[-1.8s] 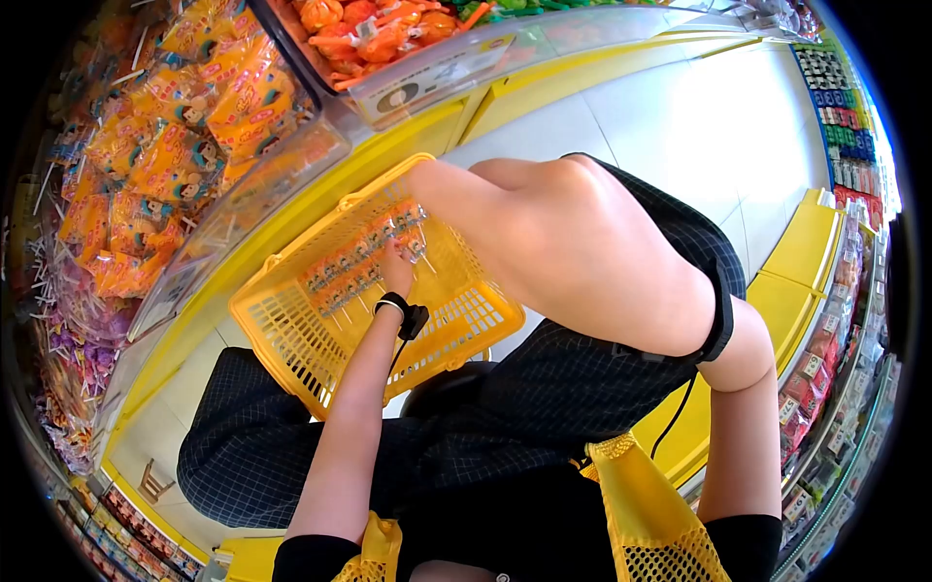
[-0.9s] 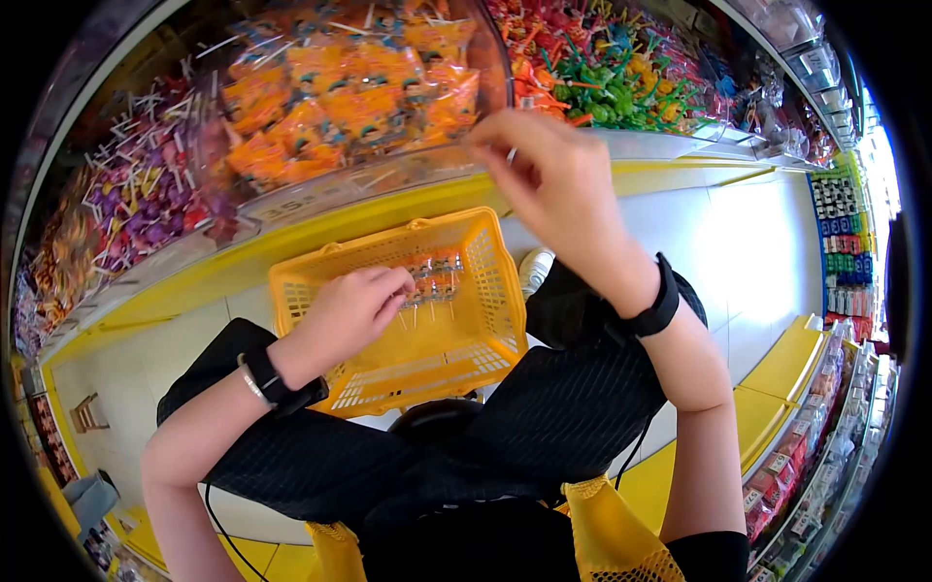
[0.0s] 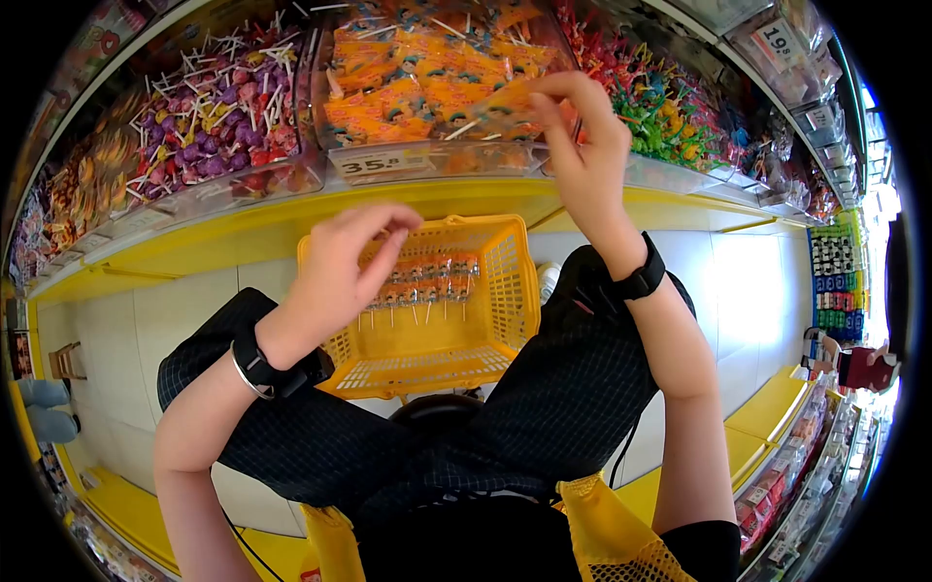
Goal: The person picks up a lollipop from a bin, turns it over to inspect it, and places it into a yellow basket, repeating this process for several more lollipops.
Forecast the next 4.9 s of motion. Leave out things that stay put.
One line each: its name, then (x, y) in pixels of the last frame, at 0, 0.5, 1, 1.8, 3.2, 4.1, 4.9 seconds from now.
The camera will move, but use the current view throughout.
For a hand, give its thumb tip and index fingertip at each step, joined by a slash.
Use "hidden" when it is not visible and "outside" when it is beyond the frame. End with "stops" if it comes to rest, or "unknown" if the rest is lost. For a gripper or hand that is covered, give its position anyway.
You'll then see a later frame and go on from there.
orange-wrapped cartoon lollipop: (505, 108) (426, 244) (400, 226) (424, 244) (443, 261) (512, 280) (466, 290)
left hand: (395, 217)/(405, 208) (411, 235)/(414, 210) (399, 234)/(383, 225) (399, 245)/(400, 219) (417, 249)/(412, 248) (487, 288)/(488, 286) (463, 294)/(467, 278)
right hand: (543, 100)/(544, 99) (426, 207)/(434, 198) (408, 241)/(419, 215) (413, 230)/(411, 218) (432, 240)/(430, 229) (509, 267)/(511, 254) (576, 273)/(563, 250)

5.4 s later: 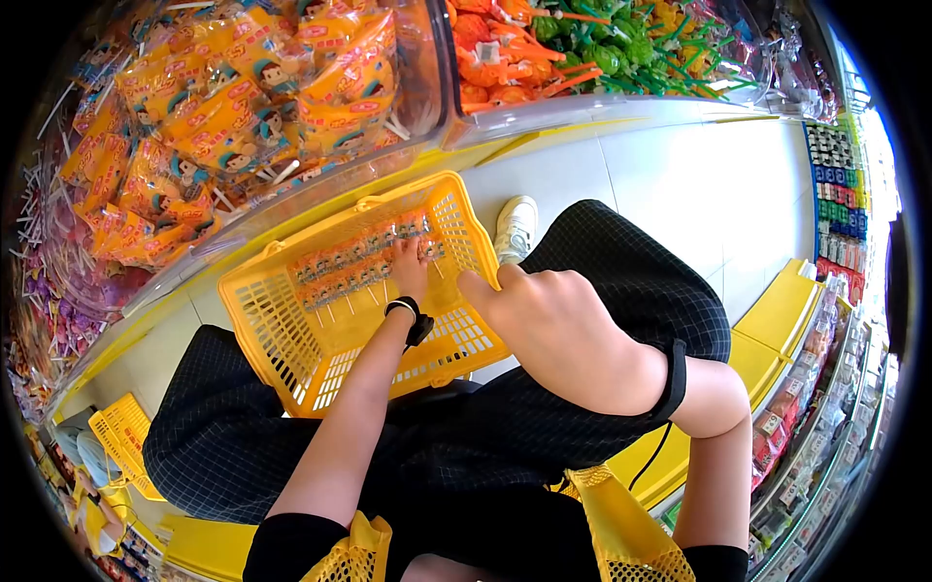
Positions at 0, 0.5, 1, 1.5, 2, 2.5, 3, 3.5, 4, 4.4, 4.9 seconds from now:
orange-wrapped cartoon lollipop: hidden hidden hidden hidden (216, 142) (178, 406) (190, 413) (218, 410) (220, 419) (228, 397) (244, 415)
left hand: (426, 254)/(420, 239) (425, 255)/(415, 238) (388, 313)/(395, 290) (335, 402)/(338, 382) (313, 426)/(318, 405) (143, 449)/(141, 401) (173, 419)/(158, 401) (187, 415)/(176, 409) (217, 436)/(190, 409) (222, 417)/(197, 402) (224, 409)/(213, 408)
right hand: (515, 305)/(491, 283) (511, 280)/(496, 267) (306, 306)/(313, 285) (235, 143)/(202, 104) (217, 160)/(213, 128) (178, 406)/(165, 379) (186, 421)/(172, 381) (226, 409)/(215, 356) (229, 418)/(210, 371) (243, 414)/(231, 375) (246, 410)/(238, 385)

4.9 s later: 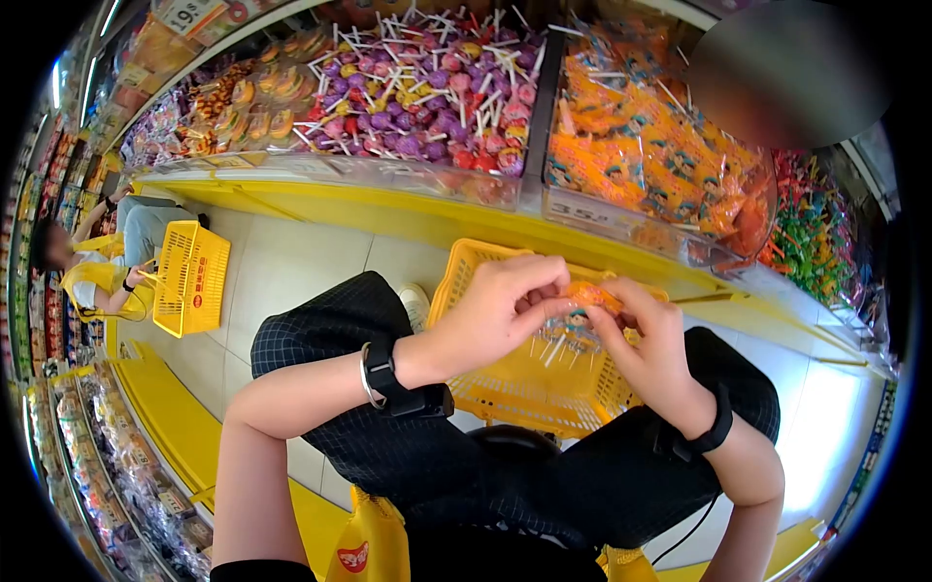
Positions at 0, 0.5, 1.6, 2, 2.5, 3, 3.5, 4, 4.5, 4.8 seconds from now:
orange-wrapped cartoon lollipop: (580, 313) (580, 316) (575, 322) (571, 333) (562, 361) (556, 378) (565, 384) (576, 374) (569, 357) (552, 362)
left hand: (566, 300)/(554, 293) (572, 320)/(565, 294) (571, 333)/(571, 304) (563, 326)/(566, 309) (553, 343)/(548, 332) (546, 365)/(538, 357) (563, 362)/(550, 359) (570, 356)/(558, 345) (558, 355)/(555, 336) (534, 344)/(534, 336)
right hand: (589, 310)/(596, 293) (588, 315)/(594, 310) (593, 310)/(607, 318) (603, 343)/(596, 336) (575, 350)/(587, 345) (568, 364)/(575, 366) (574, 375)/(574, 368) (587, 360)/(590, 358) (577, 345)/(583, 337) (558, 348)/(564, 338)

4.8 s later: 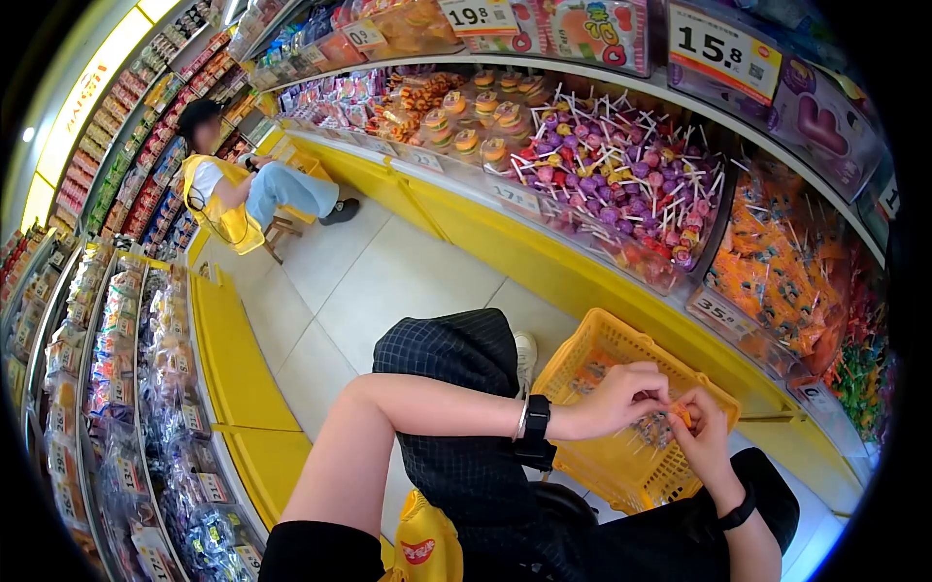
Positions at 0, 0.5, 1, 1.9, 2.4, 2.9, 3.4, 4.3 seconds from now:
orange-wrapped cartoon lollipop: (663, 422) (660, 415) (676, 407) (670, 420) (670, 418) stops
left hand: (657, 403)/(660, 396) (656, 398)/(659, 385) (664, 409)/(665, 391) (665, 406)/(668, 386) stops
right hand: (669, 413)/(676, 406) (664, 410)/(672, 405) (676, 417)/(681, 407) (669, 419)/(682, 410) (677, 414)/(683, 409) (683, 408)/(687, 405) (682, 406)/(687, 408) (687, 410)/(696, 407)

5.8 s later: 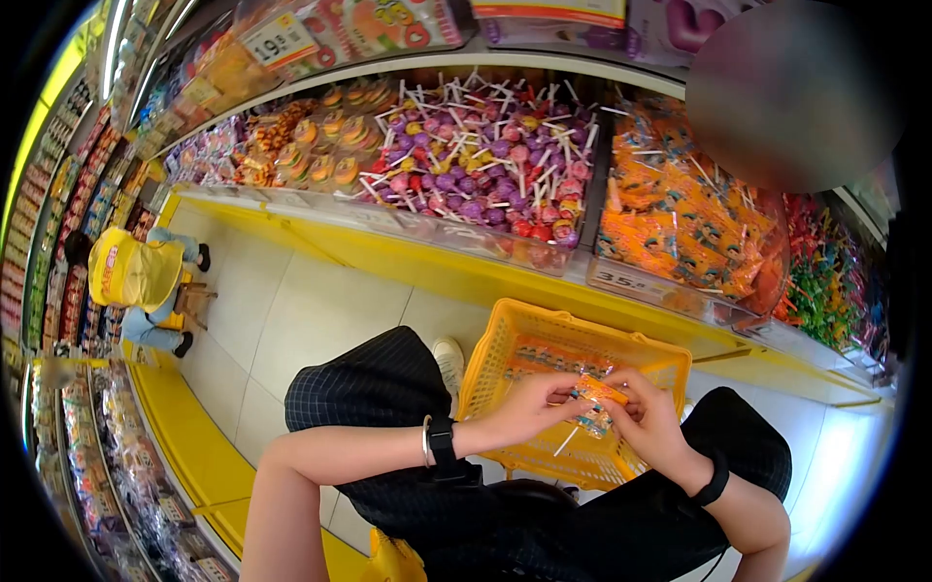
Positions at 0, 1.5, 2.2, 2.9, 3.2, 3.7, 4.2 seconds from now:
orange-wrapped cartoon lollipop: (596, 403) (604, 407) (608, 396) (601, 398) (605, 401) (606, 396) (511, 377)
left hand: (592, 401)/(597, 393) (595, 405)/(593, 392) (600, 407)/(596, 376) (595, 402)/(588, 387) (597, 403)/(589, 388) (581, 381)/(586, 365) (506, 373)/(512, 363)
right hand: (607, 403)/(609, 386) (616, 390)/(621, 383) (625, 391)/(629, 370) (614, 401)/(620, 378) (613, 402)/(620, 376) (612, 393)/(613, 372) (647, 394)/(641, 387)

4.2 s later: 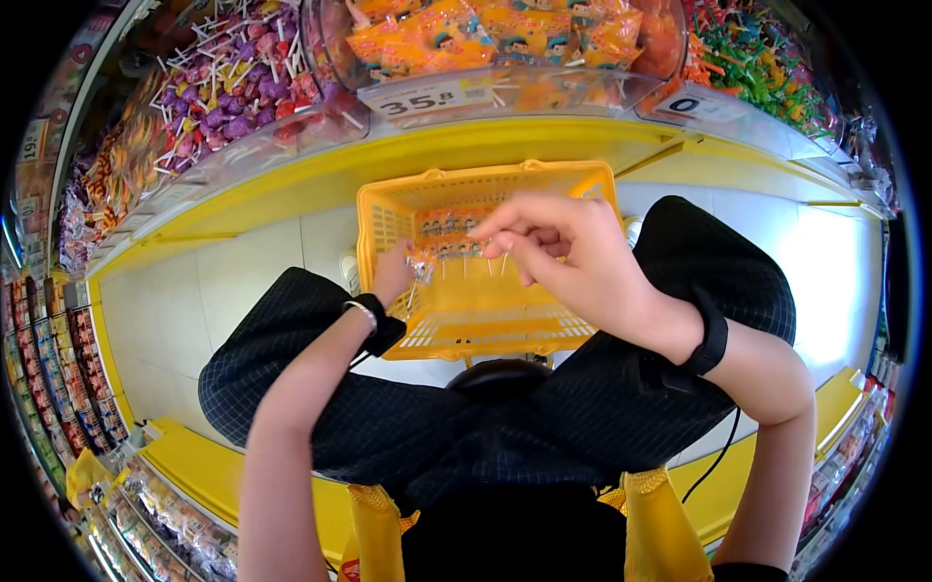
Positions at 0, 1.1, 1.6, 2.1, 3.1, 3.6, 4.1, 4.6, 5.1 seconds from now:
orange-wrapped cartoon lollipop: (419, 263) (429, 286) (430, 271) stops
orange-wrapped cartoon lollipop: hidden hidden hidden hidden (442, 25) (405, 128) (412, 116) (438, 145) (413, 136)
left hand: (409, 263)/(410, 249) (438, 297)/(430, 300) (438, 282)/(431, 288) (492, 258)/(492, 248) (423, 54)/(417, 31) (380, 126)/(366, 132) (402, 112)/(403, 103) (408, 159)/(399, 151) (379, 148)/(380, 143)
right hand: (508, 241)/(492, 234) (540, 251)/(520, 246) (540, 246)/(520, 241) (515, 91)/(492, 74) (476, 31)/(466, 10) (433, 127)/(417, 111) (445, 108)/(439, 79) (450, 134)/(456, 112) (422, 148)/(424, 127)

